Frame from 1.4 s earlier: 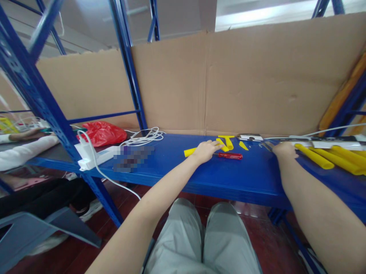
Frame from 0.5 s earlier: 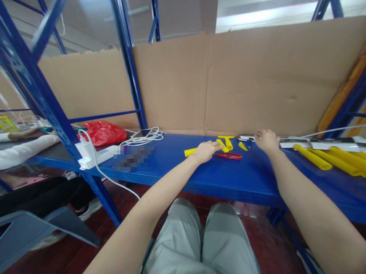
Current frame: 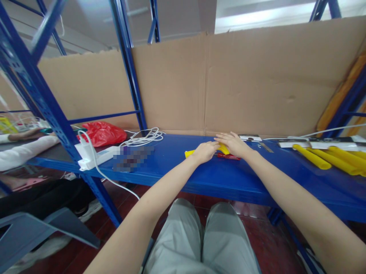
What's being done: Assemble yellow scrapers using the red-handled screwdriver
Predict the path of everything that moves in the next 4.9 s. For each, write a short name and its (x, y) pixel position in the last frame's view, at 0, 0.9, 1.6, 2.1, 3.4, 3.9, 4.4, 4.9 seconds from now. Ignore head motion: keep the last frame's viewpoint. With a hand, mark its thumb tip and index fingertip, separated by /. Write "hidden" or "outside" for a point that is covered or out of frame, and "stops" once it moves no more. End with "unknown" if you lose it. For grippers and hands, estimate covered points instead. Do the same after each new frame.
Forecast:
small yellow clamp plate: (224, 148) (224, 148) (225, 146) (234, 127) (241, 144) (238, 143) stops
right hand: (224, 143)/(213, 140) (222, 144)/(215, 142) (225, 143)/(219, 142) (236, 134)/(234, 134) (237, 147)/(240, 146) (237, 147)/(238, 147) (234, 147)/(236, 148) (235, 144)/(237, 145)

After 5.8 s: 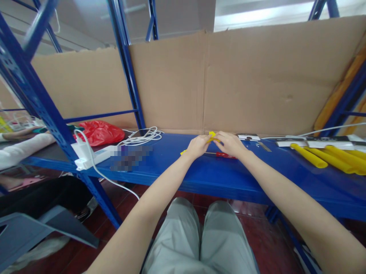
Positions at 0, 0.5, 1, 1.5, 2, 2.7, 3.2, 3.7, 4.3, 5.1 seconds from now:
yellow T-shaped scraper handle: (200, 144) (210, 141) (221, 137) (210, 136) (211, 140) (216, 135) (220, 141) stops
left hand: (209, 141)/(213, 137) (207, 145)/(212, 138) (215, 145)/(217, 137) (208, 140)/(205, 138) (211, 146)/(207, 142) (217, 138)/(214, 137) (222, 147)/(221, 143) (229, 147)/(230, 147) (213, 138)/(217, 136) (190, 138)/(194, 137)
right hand: (214, 141)/(211, 138) (219, 136)/(219, 138) (242, 127)/(239, 128) (237, 133)/(233, 130) (232, 146)/(226, 146) (232, 143)/(226, 144) (245, 144)/(240, 144) unknown

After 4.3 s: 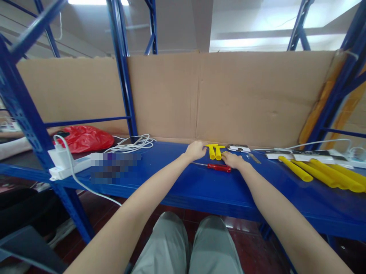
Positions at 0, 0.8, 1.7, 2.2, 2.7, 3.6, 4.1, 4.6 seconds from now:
yellow scraper: (295, 168) (295, 168) (290, 164) (288, 163) (255, 129) (195, 144) stops
black and white card sleeve: (280, 155) (280, 155) (280, 155) (278, 156) (247, 123) (186, 133) (188, 133) (191, 133)
left hand: (204, 148)/(209, 146) (182, 148)/(186, 147) (186, 149)/(191, 148) (188, 150)/(194, 149) (193, 149)/(196, 146) (181, 134)/(183, 135) (185, 137)/(181, 128) (188, 137)/(188, 136)

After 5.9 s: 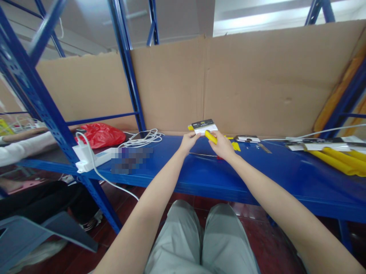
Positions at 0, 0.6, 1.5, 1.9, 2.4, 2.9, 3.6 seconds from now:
yellow scraper: (210, 136) (205, 141) (201, 141) (200, 139) (198, 140) (193, 141) (186, 142)
black and white card sleeve: (204, 126) (200, 133) (198, 137) (198, 136) (197, 137) (199, 137) (214, 138)
left hand: (202, 132)/(203, 133) (199, 132)/(199, 132) (185, 125)/(194, 130) (182, 129)/(189, 130) (187, 132)/(190, 132) unknown
right hand: (210, 141)/(209, 132) (205, 139)/(204, 133) (209, 139)/(205, 138) (209, 138)/(206, 138) (210, 135)/(208, 136) (209, 133)/(208, 135) (223, 136)/(224, 129)

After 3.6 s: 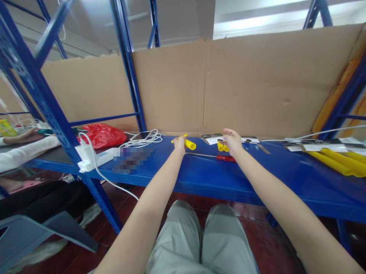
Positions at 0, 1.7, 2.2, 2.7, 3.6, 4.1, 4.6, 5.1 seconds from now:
yellow scraper: (186, 142) (194, 144) (194, 145) (194, 145) (184, 151) (183, 152) (186, 153) (187, 154)
black and white card sleeve: (214, 139) (245, 140) stops
red-handled screwdriver: (223, 158) (223, 158) (223, 158) (223, 158) (224, 158) (229, 154) (234, 147) (234, 147)
left hand: (185, 137)/(182, 134) (195, 137)/(195, 135) (194, 137)/(195, 135) (194, 137)/(195, 135) (190, 146)/(190, 144) (190, 148)/(190, 145) (193, 151)/(193, 149) (194, 151)/(194, 149)
right hand: (223, 137)/(224, 130) (251, 138)/(252, 138) (251, 141)/(251, 141) (249, 139)/(247, 137) (222, 157)/(223, 158) (231, 157)/(229, 155) (234, 150)/(232, 151) (234, 150)/(232, 150)

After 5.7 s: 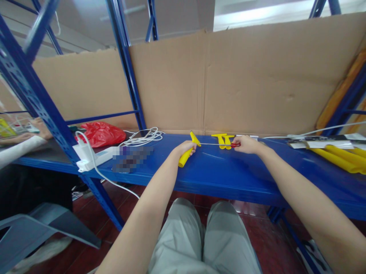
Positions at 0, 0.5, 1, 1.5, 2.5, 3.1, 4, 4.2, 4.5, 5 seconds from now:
right hand: (235, 148)/(233, 148) (235, 148)/(233, 149) (236, 148)/(234, 149) (235, 149)/(233, 150) (235, 149)/(236, 151) (235, 149)/(237, 152) (236, 151)/(237, 153) (235, 150)/(237, 152) (237, 152)/(238, 153) (237, 152)/(240, 152)

